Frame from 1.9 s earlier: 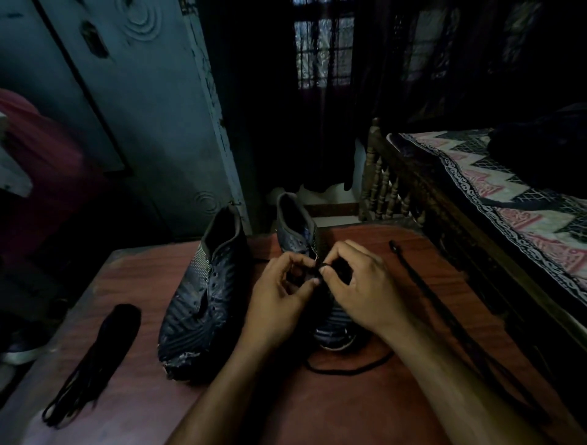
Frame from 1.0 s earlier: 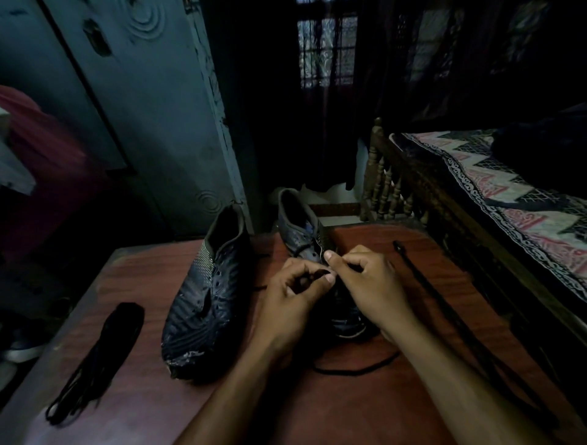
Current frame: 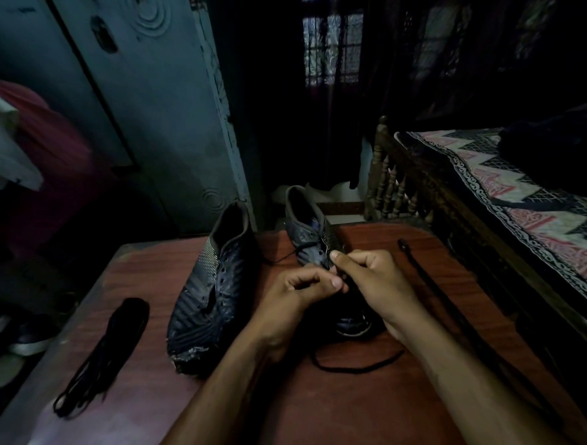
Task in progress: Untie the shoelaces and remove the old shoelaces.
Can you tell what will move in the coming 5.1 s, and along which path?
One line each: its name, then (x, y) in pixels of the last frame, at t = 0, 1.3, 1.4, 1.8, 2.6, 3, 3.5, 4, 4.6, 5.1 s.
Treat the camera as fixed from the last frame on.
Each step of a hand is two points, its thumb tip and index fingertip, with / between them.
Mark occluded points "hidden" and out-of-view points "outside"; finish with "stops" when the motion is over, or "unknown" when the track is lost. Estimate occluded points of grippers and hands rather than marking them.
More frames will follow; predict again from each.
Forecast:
old black shoelace: (338, 369) (342, 362) (344, 366) (346, 368) (356, 373) (336, 371) (332, 371) (325, 365) stops
left hand: (340, 283)/(342, 289) (324, 257)/(341, 283) (328, 259)/(345, 287) (338, 276)/(340, 282) (335, 267)/(336, 283) (302, 263)/(308, 276) (310, 272)/(317, 258) (309, 274)/(306, 243) (316, 272)/(324, 260) (325, 272)/(318, 265)
right hand: (332, 250)/(329, 276) (328, 269)/(343, 293) (330, 279)/(348, 301) (337, 247)/(340, 282) (336, 297)/(362, 313) (328, 293)/(339, 291) (338, 274)/(334, 268) (325, 282)/(325, 272) (329, 264)/(329, 267) (323, 281)/(325, 269)

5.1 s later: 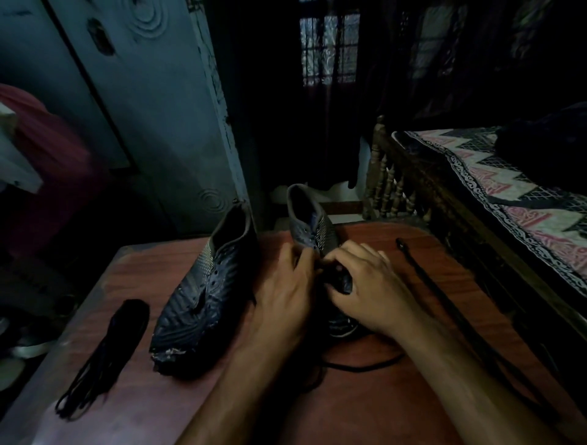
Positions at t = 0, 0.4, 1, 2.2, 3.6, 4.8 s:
dark grey sports shoe: (320, 258) (329, 256) (314, 259) (327, 255) (337, 255) (332, 258)
old black shoelace: (325, 364) (325, 364) (324, 364) (326, 360) (344, 342) (346, 351)
left hand: (323, 271)/(317, 264) (320, 279)/(315, 267) (316, 267)/(319, 257) (323, 272)/(329, 294) (333, 283)/(336, 300) (333, 291)/(336, 298)
right hand: (322, 281)/(323, 268) (327, 262)/(333, 263) (320, 274)/(323, 267) (325, 306)/(324, 292) (325, 281)/(333, 290) (326, 270)/(340, 302)

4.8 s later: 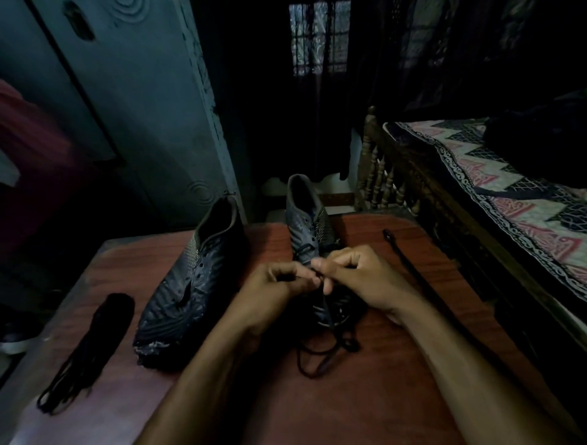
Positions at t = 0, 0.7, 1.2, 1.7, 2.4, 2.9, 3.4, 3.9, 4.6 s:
dark grey sports shoe: (317, 250) (316, 252) (318, 251) (319, 251) (312, 250) (314, 250) (313, 257) (305, 260) (313, 258)
old black shoelace: (330, 341) (332, 349) (322, 354) (316, 349) (316, 350) (315, 350) (320, 350) (317, 352) (307, 348)
left hand: (318, 283)/(321, 289) (322, 275)/(320, 291) (290, 277)/(266, 278) (280, 234)/(279, 278) (313, 264)/(306, 263) (317, 266)/(310, 255) (302, 260)/(303, 244) (282, 247)/(285, 247) (303, 256)/(298, 234)
right hand: (310, 262)/(325, 293) (312, 286)/(335, 301) (315, 263)/(339, 280) (328, 256)/(321, 247) (321, 263)/(317, 257) (318, 255)/(318, 252) (325, 261)/(325, 262) (316, 270)/(314, 272) (335, 257)/(323, 251)

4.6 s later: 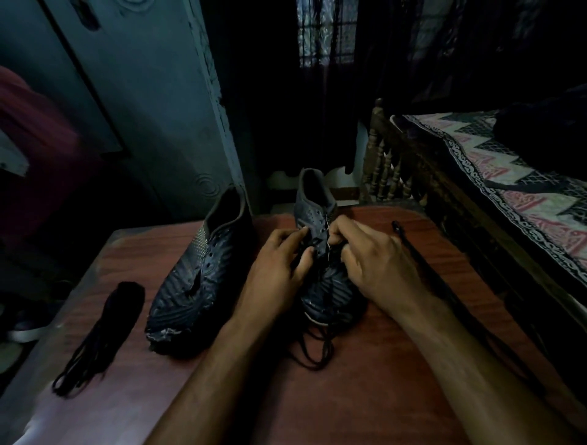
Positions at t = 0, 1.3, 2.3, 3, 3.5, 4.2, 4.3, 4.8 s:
dark grey sports shoe: (323, 248) (317, 246) (322, 237) (310, 234) (307, 231) (306, 240) (307, 241) (311, 233)
old black shoelace: (316, 337) (329, 328) (338, 324) (337, 312) (339, 304) (344, 304) (347, 305) (339, 313)
left hand: (312, 246)/(306, 224) (316, 261)/(322, 251) (296, 229)/(299, 236) (280, 231)/(300, 233) (322, 257)/(329, 243) (262, 218)/(274, 209) (271, 217)/(284, 207) (293, 251)/(312, 239)
right hand: (345, 247)/(333, 241) (322, 273)/(349, 275) (312, 254)/(315, 245) (319, 249)/(323, 250) (330, 256)/(332, 258) (324, 256)/(317, 250) (323, 249)/(317, 251) (324, 234)/(324, 245)

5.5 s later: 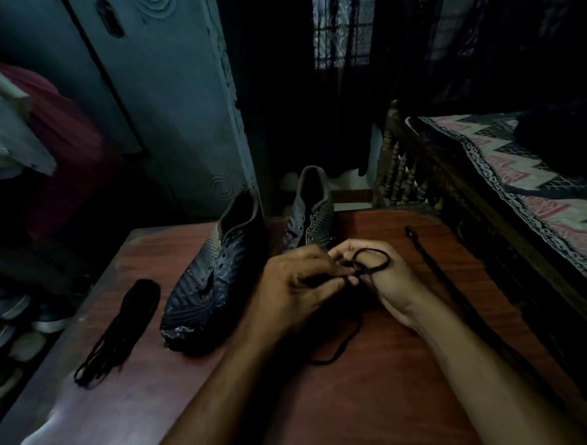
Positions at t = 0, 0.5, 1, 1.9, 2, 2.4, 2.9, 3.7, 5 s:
dark grey sports shoe: (310, 229) (319, 233) (323, 240) (323, 240) (323, 240) (322, 241) (332, 236) (320, 229) (311, 236)
old black shoelace: (355, 298) (356, 313) (349, 329) (359, 322) (360, 317) (359, 326) (385, 318) (382, 314) (368, 325)
left hand: (347, 273)/(349, 268) (305, 268)/(317, 257) (330, 263)/(317, 287) (326, 261)/(321, 280) (293, 242)/(296, 249) (309, 264)/(310, 258) (336, 263)/(329, 268) (335, 272)/(343, 261) (325, 252)/(324, 278)
right hand: (340, 254)/(329, 263) (335, 260)/(334, 273) (327, 286)/(336, 298) (342, 263)/(356, 278) (354, 262)/(366, 279) (341, 258)/(366, 282) (350, 268)/(362, 240) (343, 266)/(343, 267) (337, 303)/(353, 306)

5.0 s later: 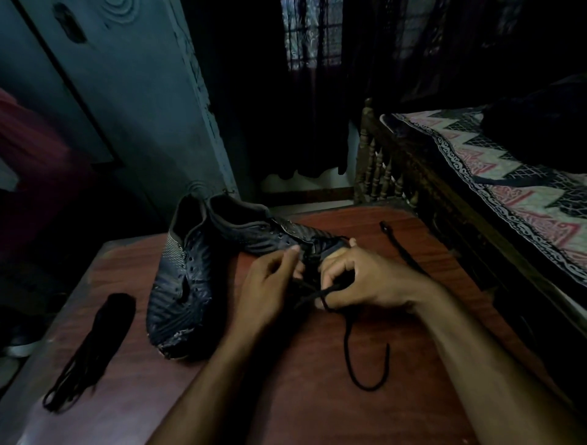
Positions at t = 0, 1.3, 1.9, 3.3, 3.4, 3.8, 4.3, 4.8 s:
dark grey sports shoe: (284, 238) (286, 237) (286, 237) (299, 237) (301, 237) (305, 236) (304, 241) (322, 249)
old black shoelace: (347, 321) (349, 351) (354, 348) (357, 346) (358, 348) (354, 348) (354, 348) (365, 361)
left hand: (301, 252)/(302, 278) (309, 256)/(315, 274) (321, 288)/(305, 303) (311, 265)/(297, 285) (307, 266)/(292, 289) (275, 258)/(281, 273) (271, 233)/(288, 252) (359, 334)/(359, 328)
right hand: (314, 302)/(330, 304) (289, 296)/(310, 309) (308, 263)/(321, 284) (327, 249)/(327, 243) (327, 249)/(328, 243) (328, 247)/(331, 242) (330, 254)/(334, 258) (404, 378)/(394, 372)

